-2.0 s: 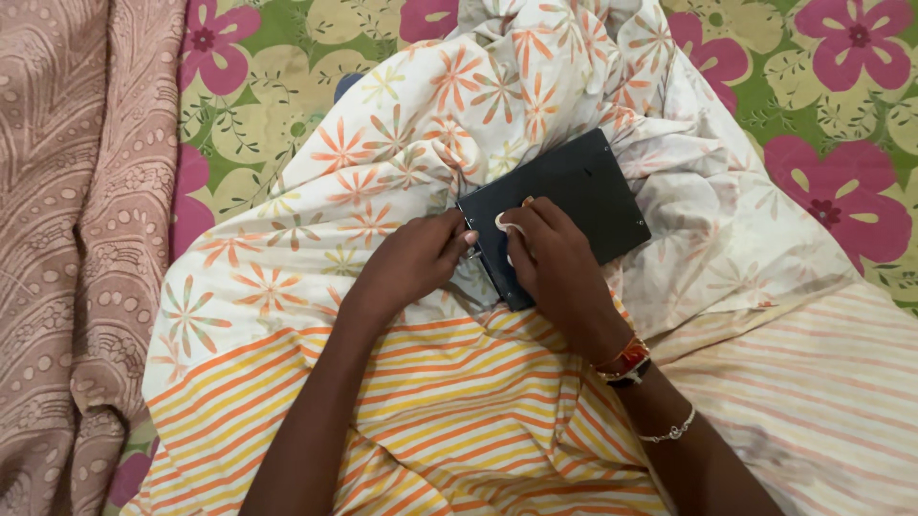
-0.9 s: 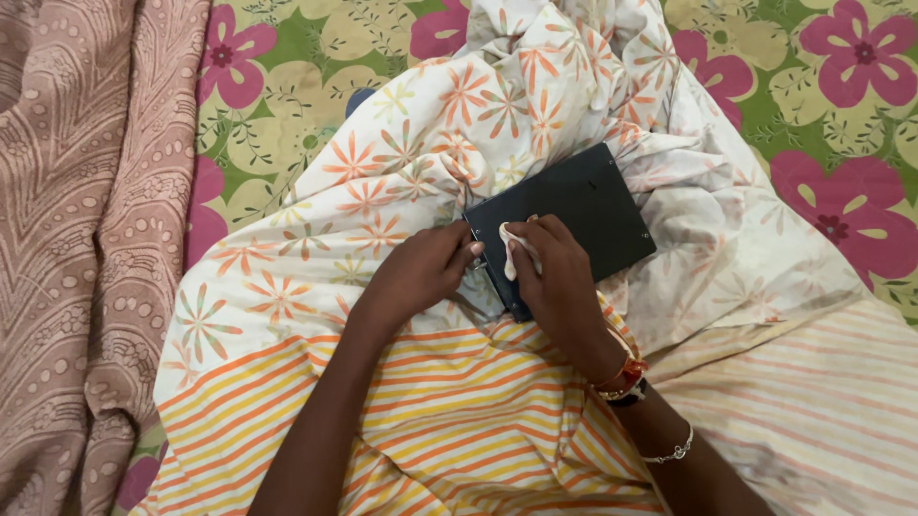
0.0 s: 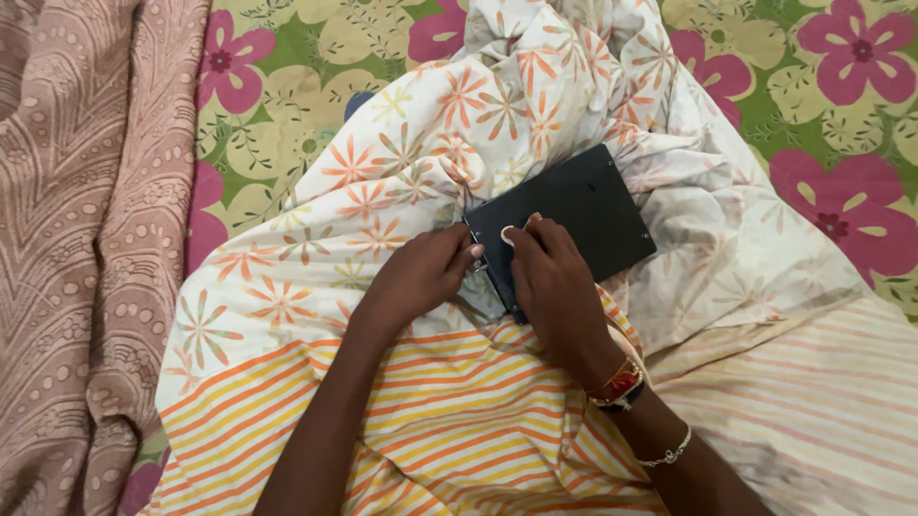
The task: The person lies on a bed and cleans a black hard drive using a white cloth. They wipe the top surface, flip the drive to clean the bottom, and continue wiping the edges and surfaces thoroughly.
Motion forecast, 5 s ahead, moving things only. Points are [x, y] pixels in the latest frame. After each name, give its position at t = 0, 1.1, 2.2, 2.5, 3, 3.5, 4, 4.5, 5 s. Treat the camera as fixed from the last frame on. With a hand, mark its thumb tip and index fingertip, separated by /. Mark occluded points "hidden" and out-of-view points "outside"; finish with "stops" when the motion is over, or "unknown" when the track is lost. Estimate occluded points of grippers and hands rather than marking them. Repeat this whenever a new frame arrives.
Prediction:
white cloth with orange stripes: [512, 235] [593, 213] [586, 213] [508, 235] [507, 218] [490, 211] [595, 175] [605, 176] [605, 191]
left hand: [481, 248]/[463, 255] [478, 248]/[461, 252] [479, 247]/[463, 250] [479, 247]/[463, 250] [474, 250]/[460, 255] [441, 189]/[450, 169] [428, 189]/[441, 161] [432, 188]/[442, 163] [437, 191]/[444, 161]
right hand: [515, 259]/[509, 230] [595, 205]/[587, 186] [588, 203]/[583, 204] [522, 249]/[507, 222] [525, 222]/[508, 198] [505, 231]/[488, 204] [604, 154]/[603, 138] [611, 152]/[613, 137] [611, 163]/[618, 152]

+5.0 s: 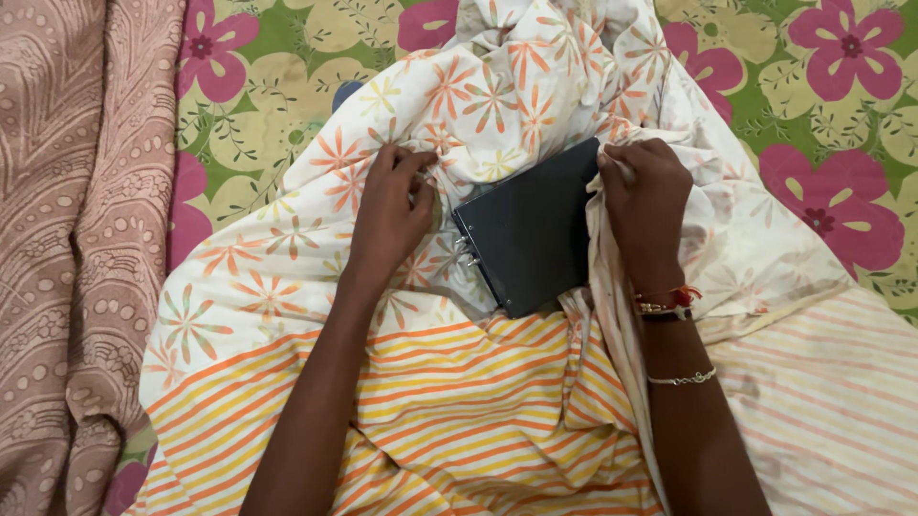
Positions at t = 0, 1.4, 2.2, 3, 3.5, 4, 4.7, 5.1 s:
white cloth with orange stripes: [597, 186] [588, 174] [585, 172] [621, 254] [619, 260] [619, 262] [554, 283] [606, 269]
right hand: [603, 158]/[610, 148] [590, 144]/[600, 142] [590, 143]/[603, 143] [634, 222]/[644, 220] [633, 231]/[641, 223] [634, 232]/[642, 226] [554, 291]/[554, 282] [613, 247]/[609, 249]

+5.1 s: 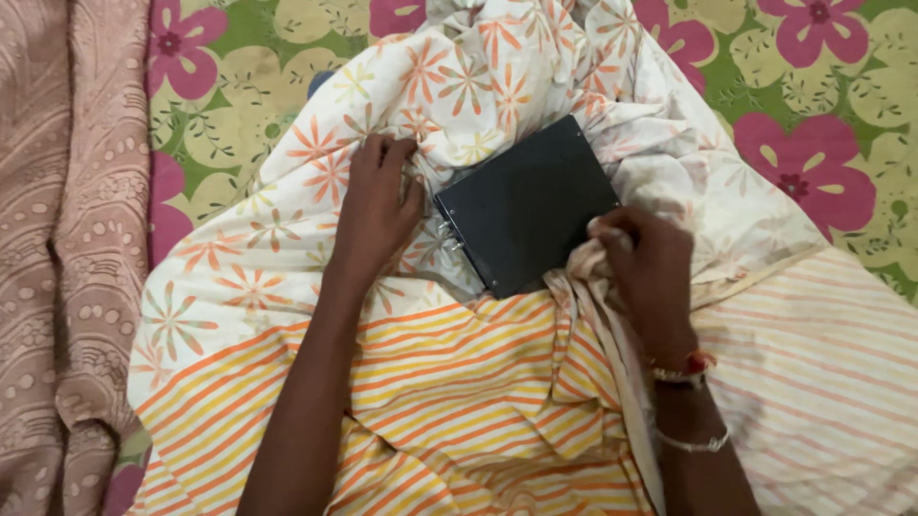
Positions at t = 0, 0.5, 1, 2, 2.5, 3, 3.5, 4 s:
white cloth with orange stripes: [591, 252] [497, 290] [496, 290] [462, 232] [454, 224] [445, 203] [544, 162] [512, 192]
left hand: [418, 184]/[414, 145] [419, 185]/[415, 147] [417, 186]/[412, 147] [412, 188]/[412, 149] [403, 190]/[412, 149] [402, 194]/[414, 150] [404, 185]/[413, 148] [410, 185]/[414, 148]
right hand: [597, 230]/[594, 232] [501, 294]/[498, 286] [490, 296]/[499, 288] [464, 236]/[469, 229] [453, 227]/[461, 228] [443, 204]/[453, 205] [540, 143]/[553, 142] [517, 171]/[506, 166]

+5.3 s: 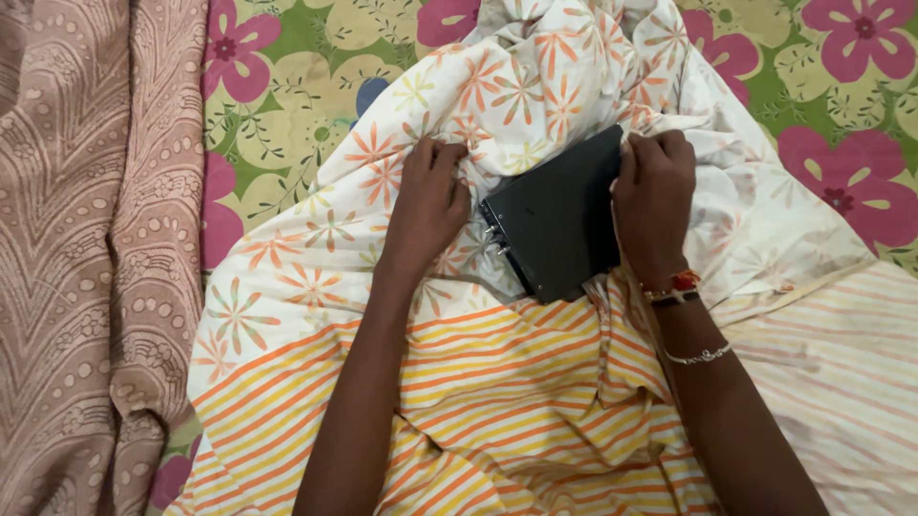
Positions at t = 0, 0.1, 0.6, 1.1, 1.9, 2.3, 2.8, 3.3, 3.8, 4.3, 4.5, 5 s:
white cloth with orange stripes: [620, 179] [622, 186] [541, 196] [535, 202] [640, 216] [549, 223] [507, 251] [558, 219] [632, 230] [647, 233] [589, 242] [653, 238]
right hand: [626, 148]/[629, 139] [628, 158]/[629, 153] [551, 219]/[535, 190] [550, 231]/[537, 203] [642, 190]/[640, 175] [572, 253]/[552, 222] [534, 278]/[516, 251] [567, 245]/[557, 226] [642, 209]/[636, 193] [648, 214]/[643, 206] [593, 246]/[591, 238] [648, 224]/[655, 216]

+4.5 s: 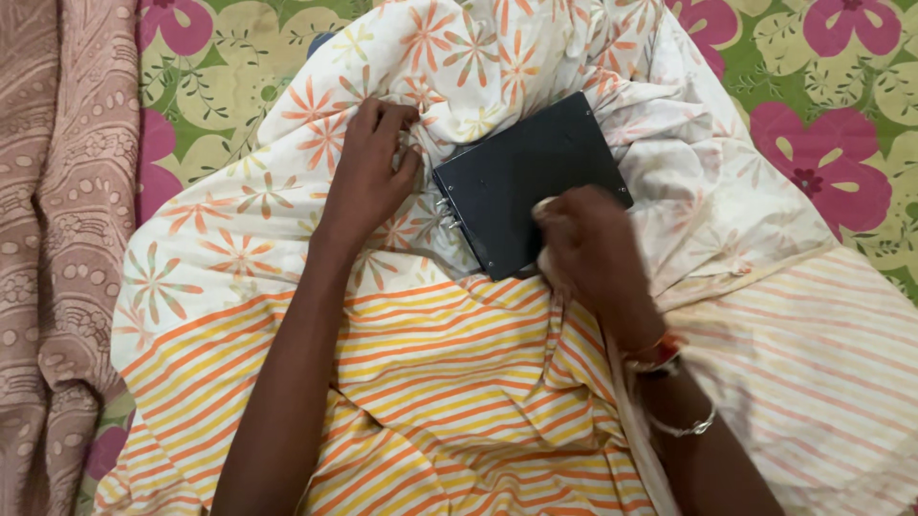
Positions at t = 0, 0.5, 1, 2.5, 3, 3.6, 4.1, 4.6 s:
white cloth with orange stripes: [546, 218] [614, 215] [592, 210] [530, 247] [540, 242] [539, 243] [537, 243] [512, 264]
left hand: [413, 152]/[416, 114] [416, 151]/[418, 115] [424, 152]/[417, 123] [346, 113]/[342, 87] [323, 138]/[335, 136] [329, 133]/[335, 140] [377, 133]/[356, 94] [398, 153]/[377, 87]
right hand: [551, 222]/[548, 214] [610, 200]/[617, 191] [589, 215]/[595, 207] [539, 257]/[541, 246] [544, 248]/[548, 235] [536, 247]/[544, 240] [534, 245]/[540, 236] [515, 273]/[520, 261]

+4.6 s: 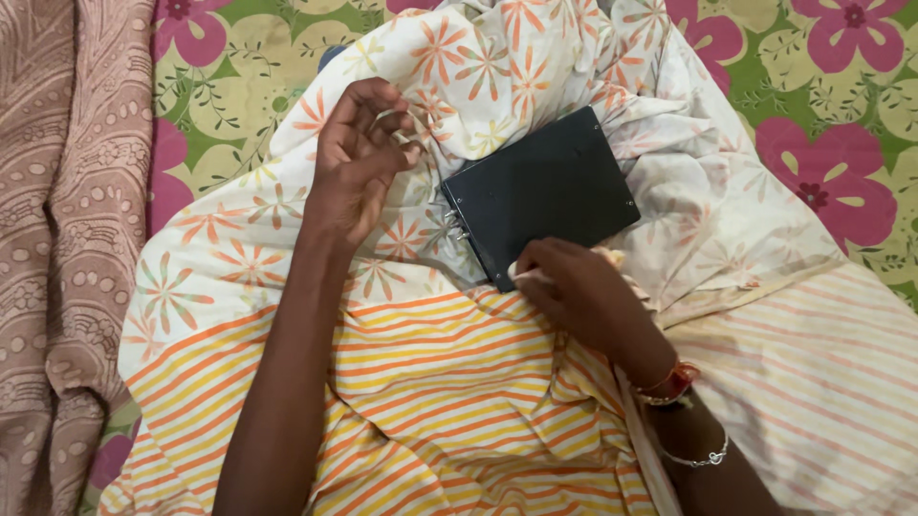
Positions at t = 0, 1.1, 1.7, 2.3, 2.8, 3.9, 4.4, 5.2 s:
white cloth with orange stripes: [521, 274] [569, 263] [594, 241] [492, 283] [623, 236] [543, 224] [551, 212] [541, 219]
left hand: [408, 163]/[389, 98] [419, 181]/[402, 121] [429, 176]/[414, 128] [402, 160]/[399, 119] [399, 159]/[397, 126] [408, 153]/[410, 123] [495, 207]/[507, 156] [514, 216]/[515, 189]
right hand: [524, 284]/[529, 271] [564, 248]/[577, 246] [595, 226]/[598, 220] [489, 294]/[487, 284] [626, 214]/[630, 209] [557, 246]/[541, 211] [553, 240]/[558, 178] [540, 230]/[550, 189]

